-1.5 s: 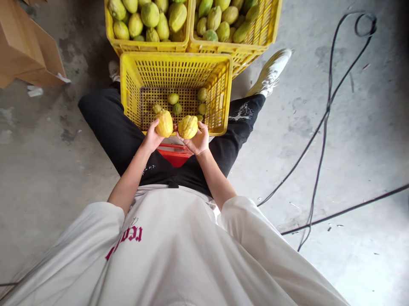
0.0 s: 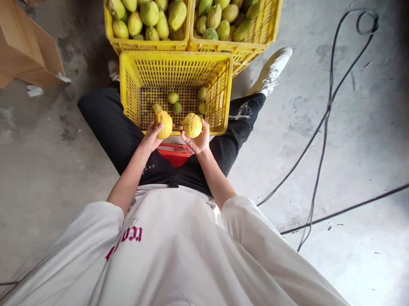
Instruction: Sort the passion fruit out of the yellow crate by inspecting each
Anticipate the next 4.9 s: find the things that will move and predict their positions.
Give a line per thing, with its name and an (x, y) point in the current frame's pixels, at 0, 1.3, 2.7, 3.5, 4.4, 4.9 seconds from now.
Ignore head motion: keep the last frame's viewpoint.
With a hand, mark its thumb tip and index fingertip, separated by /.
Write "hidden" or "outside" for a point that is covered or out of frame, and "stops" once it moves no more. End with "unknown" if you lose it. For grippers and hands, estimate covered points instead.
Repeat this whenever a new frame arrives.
deep yellow passion fruit: (164, 124) (158, 129) outside stops
ridged yellow passion fruit: (192, 126) (188, 116) hidden hidden hidden hidden
green striped passion fruit: (199, 118) (199, 118) (199, 118) (199, 118) (187, 104) (184, 104)
left hand: (162, 116)/(165, 117) (153, 119)/(157, 122) (157, 117)/(157, 117) (163, 125)/(162, 125) (168, 123)/(167, 123) (170, 124)/(168, 124)
right hand: (199, 115)/(188, 118) (192, 106)/(191, 105) (183, 129)/(184, 133) (196, 127)/(198, 125) (182, 108)/(185, 107) (171, 107)/(176, 99)

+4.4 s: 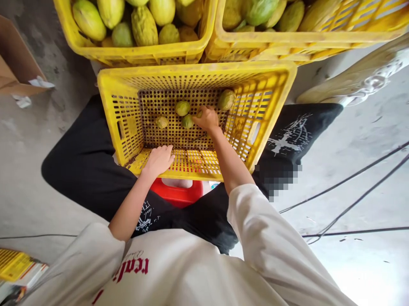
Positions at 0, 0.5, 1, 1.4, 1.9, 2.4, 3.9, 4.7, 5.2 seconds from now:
yellow-green passion fruit: (183, 108) (181, 107) (169, 149) (161, 185) (157, 212) (152, 224) (150, 203) (156, 201) (153, 202)
green striped passion fruit: (199, 115) (193, 130) (183, 154) (191, 176) (189, 203) (188, 203) (193, 199) (187, 207) (189, 200)
left hand: (172, 155)/(171, 148) (174, 156)/(173, 150) (179, 148)/(174, 133) (170, 180)/(164, 157) (149, 192)/(158, 182) (151, 207)/(159, 185) (142, 182)/(153, 176) (147, 181)/(161, 171) (140, 180)/(157, 176)
right hand: (192, 117)/(197, 113) (178, 114)/(185, 101) (170, 158)/(169, 132) (194, 162)/(188, 160) (190, 192)/(185, 186) (200, 199)/(190, 187) (202, 189)/(193, 184) (185, 201)/(186, 186) (196, 190)/(185, 184)

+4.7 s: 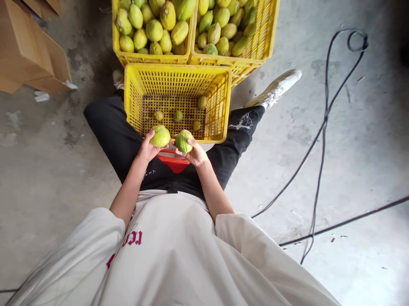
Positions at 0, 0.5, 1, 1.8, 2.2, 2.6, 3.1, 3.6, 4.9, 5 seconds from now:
left hand: (153, 125)/(163, 125) (148, 125)/(160, 126) (152, 125)/(160, 126) (159, 131)/(164, 127) (164, 135)/(164, 128) (156, 128)/(162, 127) (160, 129)/(161, 127) (154, 126)/(161, 128) (161, 130)/(159, 127) (161, 130)/(160, 128)
right hand: (183, 137)/(183, 132) (190, 132)/(182, 131) (189, 131)/(185, 131) (188, 134)/(182, 130) (188, 135)/(187, 129) (191, 132)/(186, 128) (185, 132)/(182, 130) (192, 128)/(185, 131) (190, 128)/(185, 129) (188, 128)/(183, 130)

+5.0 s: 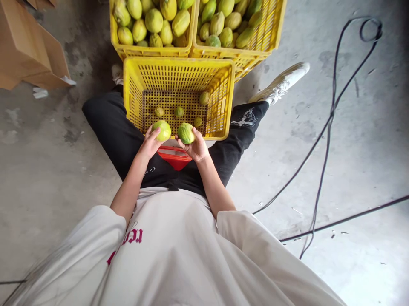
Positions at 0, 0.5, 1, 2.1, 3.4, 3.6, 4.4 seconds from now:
left hand: (161, 126)/(160, 124) (156, 123)/(158, 124) (166, 133)/(161, 125) (166, 132)/(160, 123) (159, 125)/(160, 125) (151, 121)/(159, 123) (155, 124)/(157, 124)

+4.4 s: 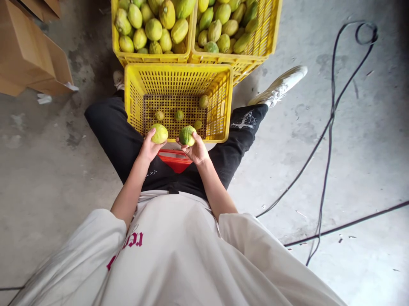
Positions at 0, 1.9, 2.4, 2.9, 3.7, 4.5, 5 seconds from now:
yellow-green passion fruit: (159, 133) (161, 142) (147, 66) hidden hidden hidden hidden
green striped passion fruit: (187, 136) (241, 7) stops
green and pale yellow passion fruit: (179, 116) (179, 116) (179, 116) (179, 116) (179, 116) (181, 118) (183, 127)
left hand: (155, 128)/(157, 128) (160, 133)/(158, 134) (135, 56)/(141, 58) unknown
right hand: (188, 129)/(184, 130) (178, 132)/(176, 133) (181, 137)/(181, 141) (181, 137)/(181, 141) (183, 134)/(181, 137) (180, 121)/(174, 122) (182, 122)/(179, 125)

